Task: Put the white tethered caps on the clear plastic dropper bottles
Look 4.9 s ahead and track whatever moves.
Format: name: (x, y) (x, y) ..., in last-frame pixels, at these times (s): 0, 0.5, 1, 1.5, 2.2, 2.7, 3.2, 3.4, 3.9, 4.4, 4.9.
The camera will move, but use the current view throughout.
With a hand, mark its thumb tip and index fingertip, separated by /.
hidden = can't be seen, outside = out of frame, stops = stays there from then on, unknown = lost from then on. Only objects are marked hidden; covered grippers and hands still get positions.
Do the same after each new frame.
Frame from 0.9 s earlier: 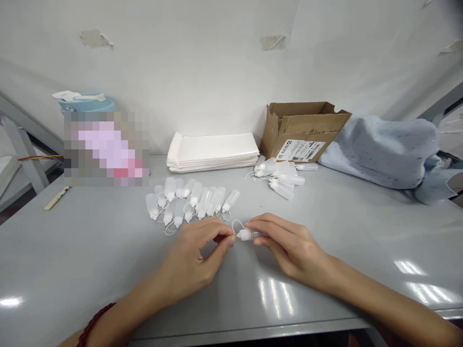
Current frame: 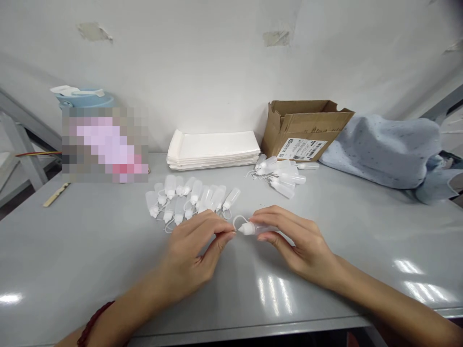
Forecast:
clear dropper bottle with white cap: (255, 228) (258, 227) (256, 230) (225, 189) (209, 200) hidden hidden hidden hidden hidden hidden
clear dropper bottle with white cap: (283, 187) (283, 187) (283, 187) (281, 189) (280, 191) (257, 213) (253, 224) (253, 224) (253, 225) (251, 225) (247, 228)
left hand: (229, 231)/(237, 237) (228, 230)/(240, 229) (226, 232)/(240, 237) (200, 210)/(202, 217) (188, 206)/(167, 226) (224, 221)/(225, 215) (224, 217)/(222, 231) (224, 217)/(224, 233) (225, 218)/(223, 234) (224, 220)/(223, 232) (223, 224)/(225, 232)
right hand: (265, 233)/(249, 224) (270, 234)/(253, 220) (268, 235)/(251, 224) (275, 210)/(270, 191) (283, 196)/(279, 189) (267, 221)/(254, 210) (266, 232)/(249, 218) (265, 233)/(248, 220) (267, 235)/(249, 221) (266, 235)/(246, 222) (261, 237)/(241, 225)

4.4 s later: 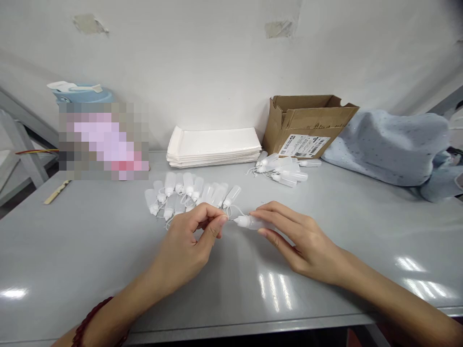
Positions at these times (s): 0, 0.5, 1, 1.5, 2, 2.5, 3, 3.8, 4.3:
clear dropper bottle with white cap: (251, 223) (248, 226) (248, 227) (250, 227) (249, 230) (250, 220) (251, 225) (250, 230) (239, 206)
left hand: (224, 218)/(223, 230) (223, 221)/(225, 230) (224, 220)/(225, 231) (229, 223)/(225, 238) (230, 227)/(229, 242) (222, 214)/(226, 230) (229, 226)/(227, 242) (233, 228)/(228, 254) (215, 212)/(212, 232)
right hand: (266, 233)/(247, 220) (262, 235)/(242, 223) (262, 234)/(242, 223) (262, 234)/(245, 222) (262, 236)/(245, 225) (262, 228)/(246, 215) (265, 229)/(245, 221) (262, 234)/(243, 226) (264, 217)/(255, 201)

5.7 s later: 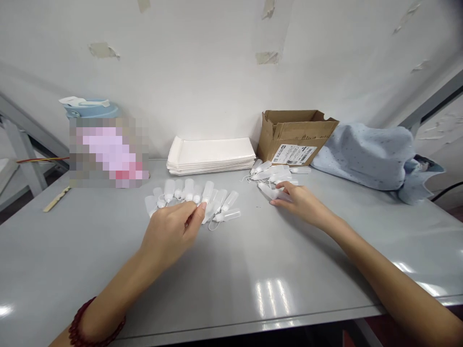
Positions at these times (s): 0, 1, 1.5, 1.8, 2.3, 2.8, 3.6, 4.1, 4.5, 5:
clear dropper bottle with white cap: (283, 195) (257, 229) (256, 232) (256, 233) (253, 239) (255, 234) (253, 245) (254, 241) stops
left hand: (201, 208)/(181, 226) (229, 231)/(234, 235) (230, 231)/(236, 238) (230, 233)/(236, 239) (232, 241)/(239, 244) (232, 239)/(239, 235) (233, 244)/(239, 253) (232, 242)/(233, 244) stops
right hand: (272, 200)/(276, 192) (251, 239)/(241, 231) (249, 241)/(239, 232) (250, 242)/(241, 234) (246, 247)/(242, 244) (248, 242)/(244, 238) (248, 251)/(246, 249) (247, 249)/(242, 244) stops

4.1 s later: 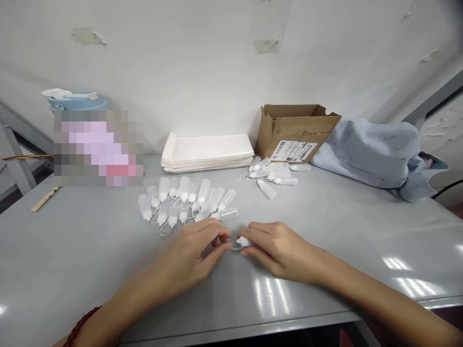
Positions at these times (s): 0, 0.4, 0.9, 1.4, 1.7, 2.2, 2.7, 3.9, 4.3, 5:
clear dropper bottle with white cap: (251, 243) (251, 245) (251, 243) (250, 243) (250, 241) (208, 196) hidden hidden hidden hidden
clear dropper bottle with white cap: (265, 188) (265, 188) (265, 188) (265, 188) (265, 188) (266, 189) (268, 197) (253, 224) (253, 225) (250, 230)
left hand: (228, 243)/(230, 245) (225, 243)/(231, 250) (227, 241)/(232, 247) (228, 244)/(234, 252) (228, 242)/(231, 250) (192, 203)/(189, 209) (202, 210)/(202, 214) (222, 228)/(230, 233) (222, 227)/(230, 233) (223, 235)/(233, 237)
right hand: (244, 250)/(239, 244) (244, 251)/(240, 248) (243, 249)/(240, 245) (242, 250)/(241, 247) (243, 249)/(236, 240) (266, 198)/(257, 188) (268, 200)/(269, 202) (254, 229)/(256, 231) (254, 229)/(257, 232) (255, 234)/(254, 236)

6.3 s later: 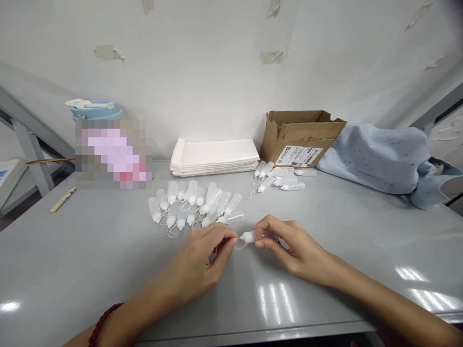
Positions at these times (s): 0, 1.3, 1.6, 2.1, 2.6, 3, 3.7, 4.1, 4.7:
clear dropper bottle with white cap: (255, 236) (257, 232) (256, 234) (238, 211) (208, 184) stops
clear dropper bottle with white cap: (266, 183) (266, 183) (266, 183) (266, 183) (265, 184) (265, 187) (255, 208) (252, 212) (249, 215)
left hand: (232, 240)/(237, 248) (230, 237)/(236, 240) (231, 239)/(238, 243) (206, 221)/(210, 228) (189, 186)/(163, 203) (214, 207)/(201, 228) (222, 221)/(227, 215) (222, 222)/(228, 224) (224, 227)/(231, 227)
right hand: (261, 240)/(260, 245) (261, 237)/(262, 239) (260, 239)/(259, 242) (259, 220)/(256, 206) (276, 184)/(262, 182) (268, 192)/(257, 187) (265, 216)/(250, 209) (264, 220)/(248, 212) (264, 222)/(245, 216)

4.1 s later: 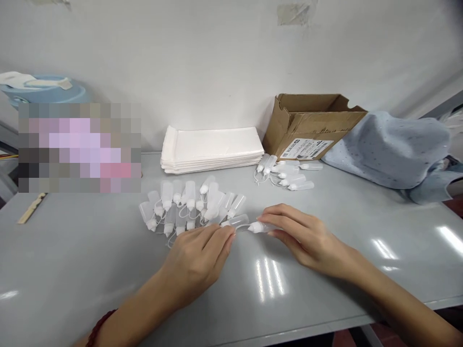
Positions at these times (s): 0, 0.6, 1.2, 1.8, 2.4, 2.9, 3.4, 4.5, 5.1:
clear dropper bottle with white cap: (264, 227) (262, 232) (261, 234) (261, 234) (261, 235) (261, 236) (262, 234) (262, 239) (262, 238)
left hand: (229, 235)/(235, 236) (231, 240)/(239, 240) (232, 242)/(240, 245) (234, 243)/(239, 243) (233, 244)/(241, 247) (233, 242)/(241, 245) (231, 242)/(239, 244) (234, 246)/(245, 253) (234, 245)/(237, 246)
right hand: (275, 232)/(257, 223) (277, 236)/(255, 230) (276, 239)/(254, 231) (275, 239)/(255, 229) (277, 238)/(255, 231) (275, 239)/(253, 232) (276, 237)/(255, 229) (275, 241)/(252, 236) (275, 243)/(255, 234)

